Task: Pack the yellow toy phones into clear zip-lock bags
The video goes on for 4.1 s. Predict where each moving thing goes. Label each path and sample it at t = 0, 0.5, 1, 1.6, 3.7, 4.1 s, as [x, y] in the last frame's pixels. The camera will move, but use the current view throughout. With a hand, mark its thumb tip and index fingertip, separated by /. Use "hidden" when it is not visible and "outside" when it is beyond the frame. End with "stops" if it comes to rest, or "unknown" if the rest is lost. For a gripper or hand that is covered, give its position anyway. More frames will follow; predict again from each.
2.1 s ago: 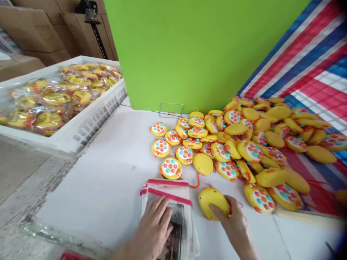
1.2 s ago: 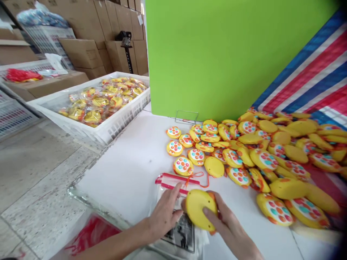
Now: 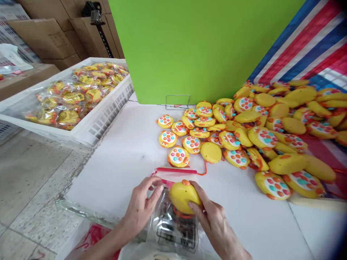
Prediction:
yellow toy phone: [185, 197] [184, 232] [180, 229] [185, 224] [185, 218] [187, 220]
pink peel-off strip: [168, 183] [186, 189] [174, 184] [237, 191] [231, 176] [231, 176]
left hand: [163, 188]/[165, 186] [173, 185]/[172, 193] [177, 190]/[179, 196] [170, 189]/[171, 193] [170, 193]/[159, 197] [173, 195]/[165, 186]
right hand: [192, 201]/[190, 183] [183, 203]/[188, 217] [177, 187]/[173, 190] [262, 193]/[262, 194] outside outside

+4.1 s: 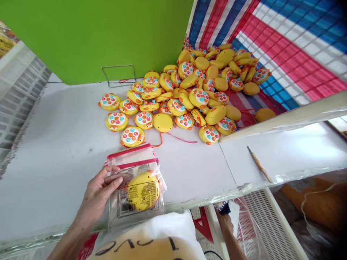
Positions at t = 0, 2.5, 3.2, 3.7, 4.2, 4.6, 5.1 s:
yellow toy phone: [144, 191] [148, 197] [148, 209] [125, 224] hidden hidden hidden
clear plastic bag: [137, 192] [141, 194] [141, 207] [123, 219] hidden hidden hidden
left hand: [124, 177]/[118, 172] [130, 183]/[126, 178] [129, 190]/[125, 190] [92, 196]/[98, 203] unknown
right hand: [215, 209]/[218, 211] [221, 209]/[222, 212] [165, 185]/[164, 188] [149, 189]/[151, 196] [141, 137]/[142, 134] [130, 142]/[126, 131] [128, 142]/[119, 127]

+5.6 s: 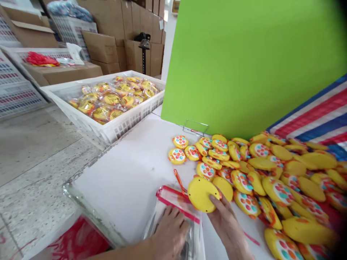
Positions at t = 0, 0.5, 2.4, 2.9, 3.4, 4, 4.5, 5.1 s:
yellow toy phone: [203, 194] [208, 221] [192, 236] [202, 229] [201, 229] [205, 221] [194, 223] [214, 182]
clear plastic bag: [176, 231] [176, 231] [176, 231] [176, 231] [176, 231] [176, 231] [176, 231] [175, 244]
dark blue cloth: hidden hidden hidden hidden [220, 194] [239, 227] outside outside
left hand: [188, 235]/[185, 230] [188, 221]/[185, 199] [190, 205]/[203, 220] [196, 190]/[212, 210] [198, 193]/[208, 202] [207, 193]/[212, 202] [192, 192]/[206, 205] [181, 221]/[181, 221]
right hand: [211, 192]/[209, 179] [224, 220]/[217, 211] outside unknown

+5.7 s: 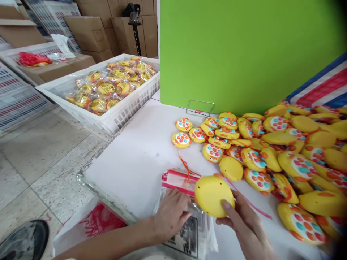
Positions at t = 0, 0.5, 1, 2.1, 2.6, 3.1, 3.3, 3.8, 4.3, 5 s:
yellow toy phone: [214, 196] [206, 199] [196, 205] [184, 232] [190, 234] [189, 231] [189, 233] [188, 231] [133, 133] hidden
clear plastic bag: [183, 225] [183, 229] [183, 230] [177, 224] [185, 225] [184, 224] [184, 225] [184, 226] [135, 133] hidden
pink peel-off strip: [179, 188] [179, 188] [177, 188] [177, 186] [209, 202] [262, 227] stops
left hand: [186, 211]/[190, 205] [189, 212]/[187, 214] [174, 203]/[179, 204] [184, 196]/[184, 203] [179, 194]/[180, 200] [178, 194]/[178, 198] [178, 195]/[177, 199] [168, 194]/[165, 201] [109, 122]/[108, 122] [175, 194]/[172, 173]
right hand: [221, 197]/[218, 189] [214, 206]/[210, 192] [205, 211]/[202, 191] [185, 193]/[180, 195] [234, 206]/[232, 207] [233, 227]/[232, 219] [206, 211]/[205, 209] [213, 219]/[213, 227] [205, 188]/[201, 189] [197, 183]/[189, 179]

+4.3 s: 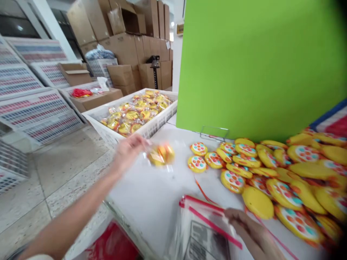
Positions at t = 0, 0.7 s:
left hand: [145, 144]/[144, 144] [195, 224]/[190, 199]
right hand: [229, 221]/[225, 222] [219, 214]/[209, 209]

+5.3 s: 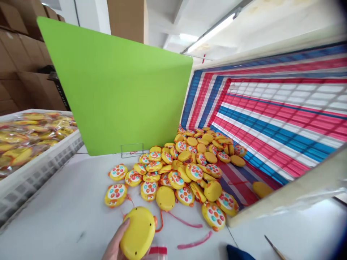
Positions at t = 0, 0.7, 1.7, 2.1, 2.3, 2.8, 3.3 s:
yellow toy phone: hidden [132, 231] [134, 240] [135, 242] [135, 242] [135, 244] [134, 248]
thin craft knife: [277, 250] [186, 233] [171, 243] [170, 250] [170, 251] [170, 255] [169, 255]

